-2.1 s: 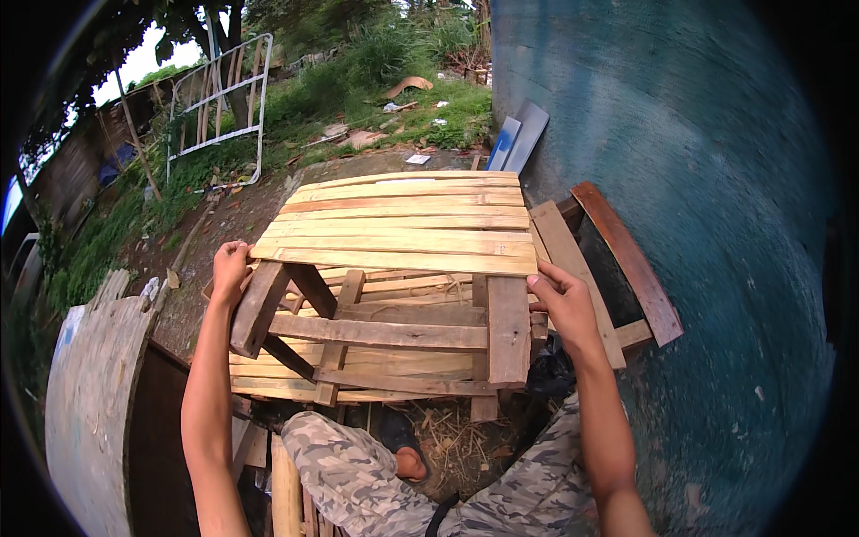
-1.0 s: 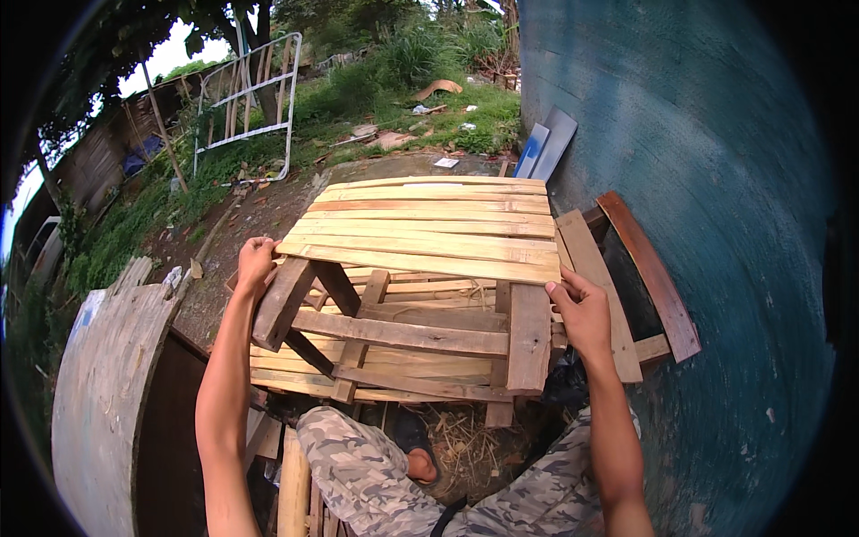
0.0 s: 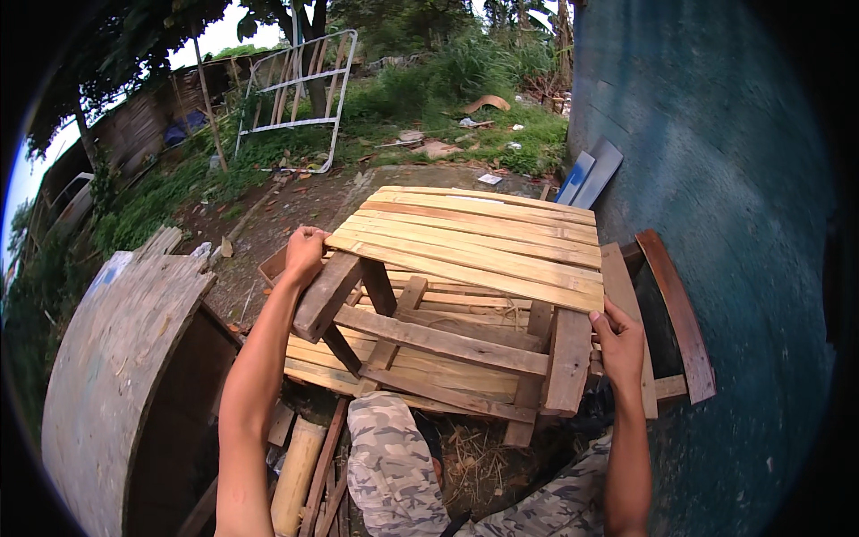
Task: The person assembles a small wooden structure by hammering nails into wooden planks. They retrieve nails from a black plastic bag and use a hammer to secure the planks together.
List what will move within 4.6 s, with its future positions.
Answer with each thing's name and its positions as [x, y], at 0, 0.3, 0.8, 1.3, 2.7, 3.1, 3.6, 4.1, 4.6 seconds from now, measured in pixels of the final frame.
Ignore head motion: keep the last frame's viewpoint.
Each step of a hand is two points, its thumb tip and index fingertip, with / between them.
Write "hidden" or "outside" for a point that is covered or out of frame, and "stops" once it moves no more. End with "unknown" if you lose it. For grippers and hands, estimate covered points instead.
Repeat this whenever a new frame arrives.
claw hammer with wooden handle: hidden hidden hidden hidden hidden hidden [563, 404] [583, 352] [654, 267]
small metal nail: hidden hidden [543, 269] [574, 282] [570, 280] [569, 280] [569, 281] [572, 283] [579, 284]
left hand: [322, 230]/[323, 233] [319, 227]/[319, 231] [539, 274]/[534, 269] [572, 287]/[566, 284] [569, 284]/[564, 279] [567, 284]/[561, 280] [565, 287]/[561, 281] [569, 288]/[566, 281] [575, 290]/[572, 283]
right hand: [594, 313]/[598, 296] [591, 314]/[596, 298] [587, 316]/[594, 297] [584, 318]/[591, 301] [559, 432]/[563, 432] [548, 410]/[571, 400] [563, 400]/[567, 402] [589, 354]/[585, 357] [657, 336]/[656, 321]

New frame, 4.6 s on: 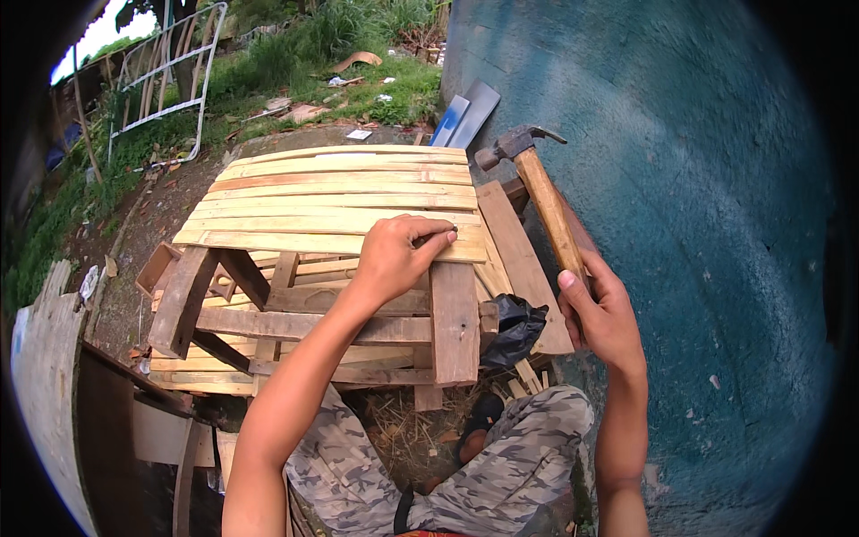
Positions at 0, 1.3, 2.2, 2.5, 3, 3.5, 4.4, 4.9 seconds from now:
claw hammer with wooden handle: [544, 201] [518, 246] [527, 218] [532, 212] [540, 225] [543, 244] [527, 231] [535, 218]
left hand: [451, 238]/[447, 231] [446, 242]/[443, 235] [446, 242]/[444, 233] [443, 240]/[442, 232] [446, 239]/[442, 231] [436, 238]/[439, 221] [391, 263]/[396, 210] [382, 249]/[396, 206]
right hand: [558, 277]/[553, 259] [568, 312]/[568, 264] [568, 310]/[570, 259] [570, 304]/[574, 251] [576, 300]/[581, 245] [568, 322]/[582, 273] [560, 316]/[569, 290] [564, 307]/[571, 246]

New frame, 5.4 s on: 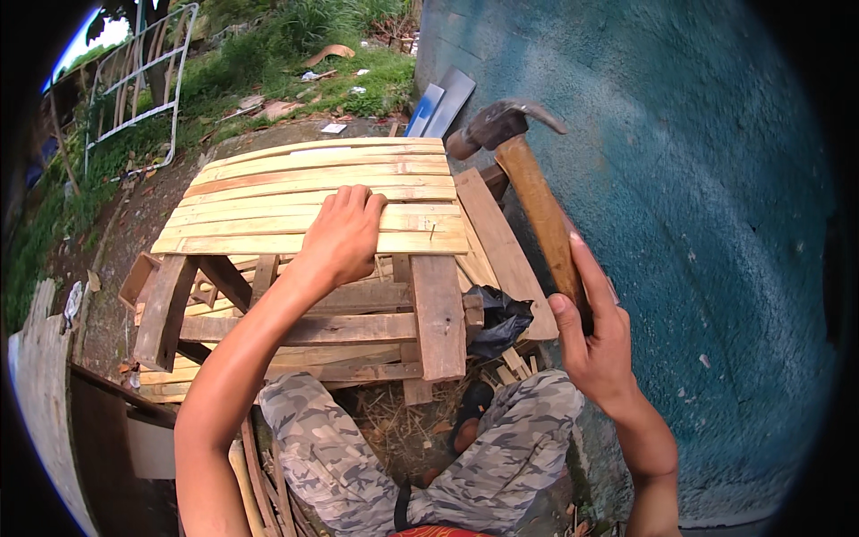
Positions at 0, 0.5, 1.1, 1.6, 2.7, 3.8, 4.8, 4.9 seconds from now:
claw hammer with wooden handle: [537, 204] [508, 240] [524, 225] [596, 184] [514, 235] [616, 176] [490, 248] [528, 209]
right hand: [560, 295]/[571, 232] [544, 316]/[547, 256] [548, 310]/[555, 249] [567, 294]/[590, 230] [539, 318]/[544, 259] [552, 296]/[578, 236] [525, 324]/[526, 272] [547, 301]/[562, 247]

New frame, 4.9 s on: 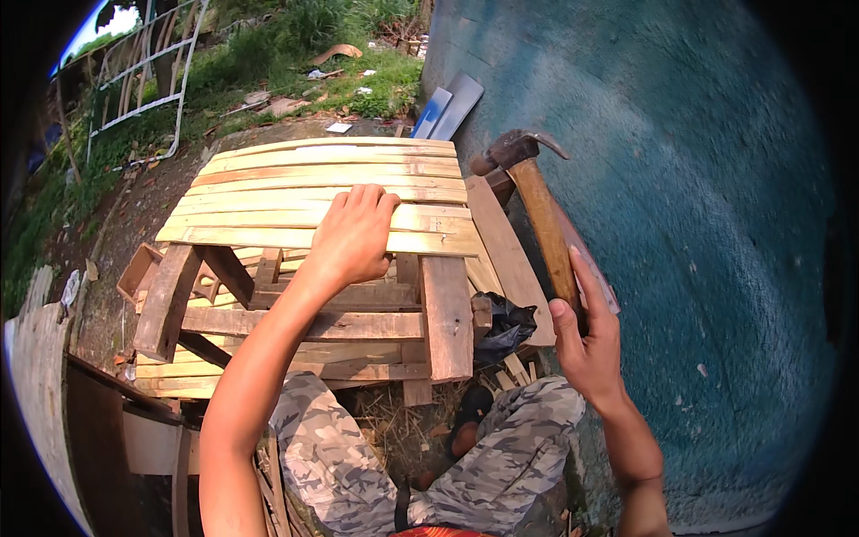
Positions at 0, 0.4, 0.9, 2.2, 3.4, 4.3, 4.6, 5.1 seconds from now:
claw hammer with wooden handle: [542, 215] [530, 252] [612, 225] [528, 226] [459, 329] [477, 310] [470, 319] [470, 319]
left hand: [374, 247]/[392, 201] [373, 248]/[392, 201] [378, 244]/[390, 202] [371, 245]/[387, 199] [368, 415]/[374, 418] [383, 402]/[388, 403] [235, 365]/[237, 361] [160, 341]/[147, 318]
right hand: [558, 305]/[574, 253] [543, 324]/[551, 271] [571, 311]/[599, 252] [546, 297]/[555, 241] [452, 358]/[452, 362] [462, 352]/[467, 345] [452, 367]/[460, 353] [441, 359]/[455, 348]

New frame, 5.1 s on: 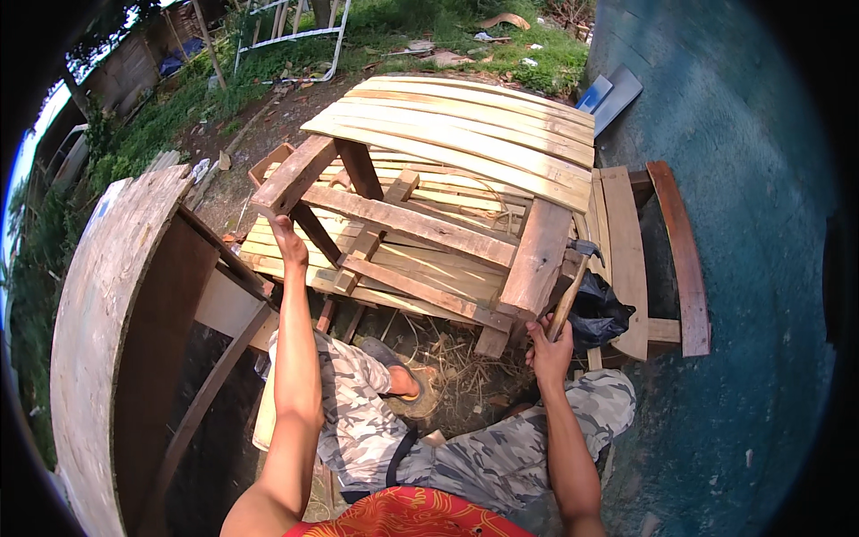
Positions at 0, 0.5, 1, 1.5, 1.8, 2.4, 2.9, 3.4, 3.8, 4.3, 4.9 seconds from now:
pale bamboo slat: [446, 156] [449, 159] [438, 149] [434, 158] [440, 158] [442, 163] [443, 161] [441, 128] stops
claw hammer with wooden handle: [569, 295] [573, 304] [595, 260] [605, 253] [610, 261] [601, 258] [600, 258] [606, 252] [638, 273] [657, 300] [610, 295]
black plastic bag of nails: [599, 311] [599, 311] [599, 311] [599, 311] [599, 311] [599, 311] [599, 311] [599, 311] [599, 311] [628, 298] [596, 297]
left hand: [277, 216]/[271, 199] [294, 207]/[310, 211] [322, 261]/[320, 255] [281, 259]/[298, 248] [286, 172]/[294, 181] [294, 182]/[296, 183] [289, 183]/[297, 185] [472, 364]/[471, 370] [580, 337]/[569, 331] [607, 290]/[605, 276] [569, 321]/[558, 321]
right hand: [528, 321]/[546, 319] [542, 315]/[553, 318] [583, 253]/[579, 264] [590, 252]/[586, 263] [593, 257]/[588, 265] [587, 260]/[583, 268] [585, 259]/[580, 268] [591, 263]/[586, 270] [626, 291]/[616, 300] [629, 318]/[631, 323] [590, 327]/[595, 325]

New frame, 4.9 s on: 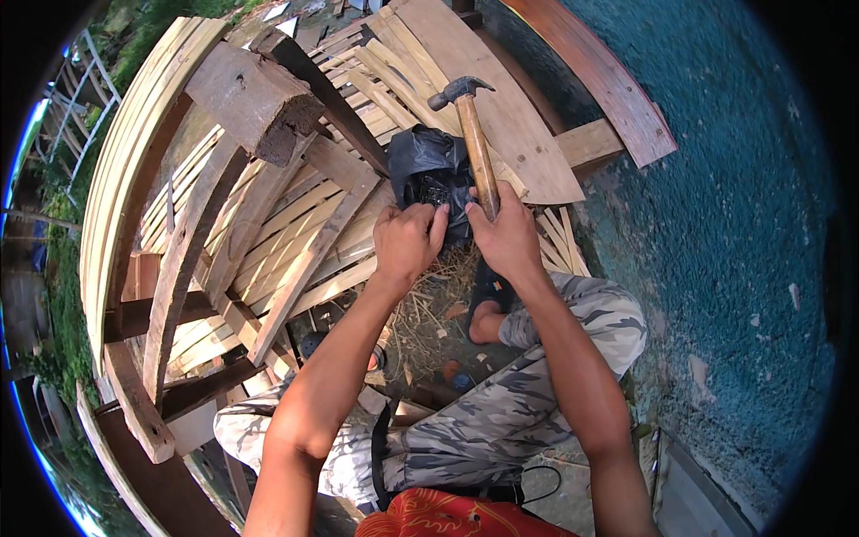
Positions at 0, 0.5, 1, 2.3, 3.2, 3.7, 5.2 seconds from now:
claw hammer with wooden handle: [475, 144] [479, 158] [478, 160] [450, 152] [474, 123] [472, 129] [447, 159]
black plastic bag of nails: [432, 181] [432, 184] [430, 193] [423, 187] [432, 182] [433, 182] [437, 201]
left hand: [444, 212]/[432, 218] [437, 225]/[419, 203] [425, 227]/[411, 212] [418, 215]/[409, 203] [427, 210]/[421, 197] [421, 218]/[425, 198] [436, 233]/[409, 200]
right hand: [472, 204]/[482, 193] [476, 215]/[492, 204] [477, 214]/[493, 207] [454, 219]/[459, 202] [468, 185]/[476, 163] [470, 188]/[477, 171] [470, 207]/[489, 195]

